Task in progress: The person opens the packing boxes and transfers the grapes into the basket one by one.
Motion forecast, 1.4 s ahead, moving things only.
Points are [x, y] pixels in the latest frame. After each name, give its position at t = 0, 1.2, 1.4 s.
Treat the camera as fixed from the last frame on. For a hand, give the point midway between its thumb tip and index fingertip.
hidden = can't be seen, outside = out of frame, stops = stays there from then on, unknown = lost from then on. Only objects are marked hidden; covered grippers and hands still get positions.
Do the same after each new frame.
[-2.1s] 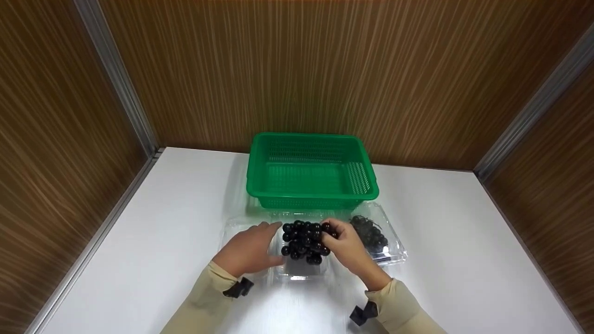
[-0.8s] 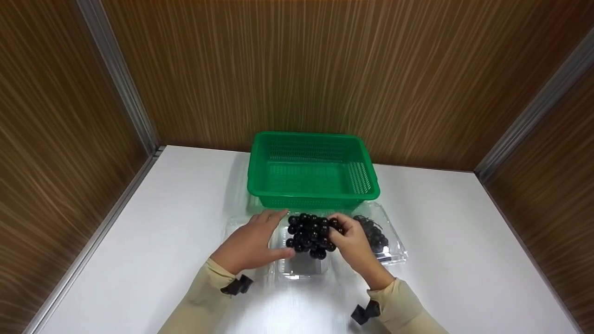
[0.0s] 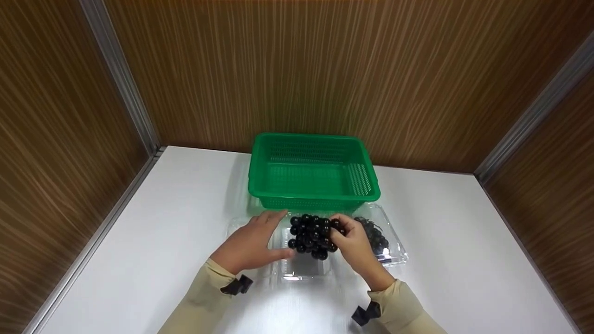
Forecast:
left hand: [296, 229] [297, 219] [298, 217]

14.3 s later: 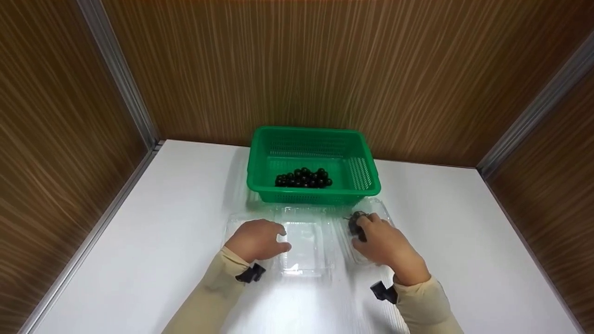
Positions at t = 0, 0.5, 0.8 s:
clear plastic clamshell box: [280, 243] [270, 240] [255, 240]
clear plastic box of grapes: [368, 232] [363, 235] [355, 236]
left hand: [291, 241] [282, 239] [269, 236]

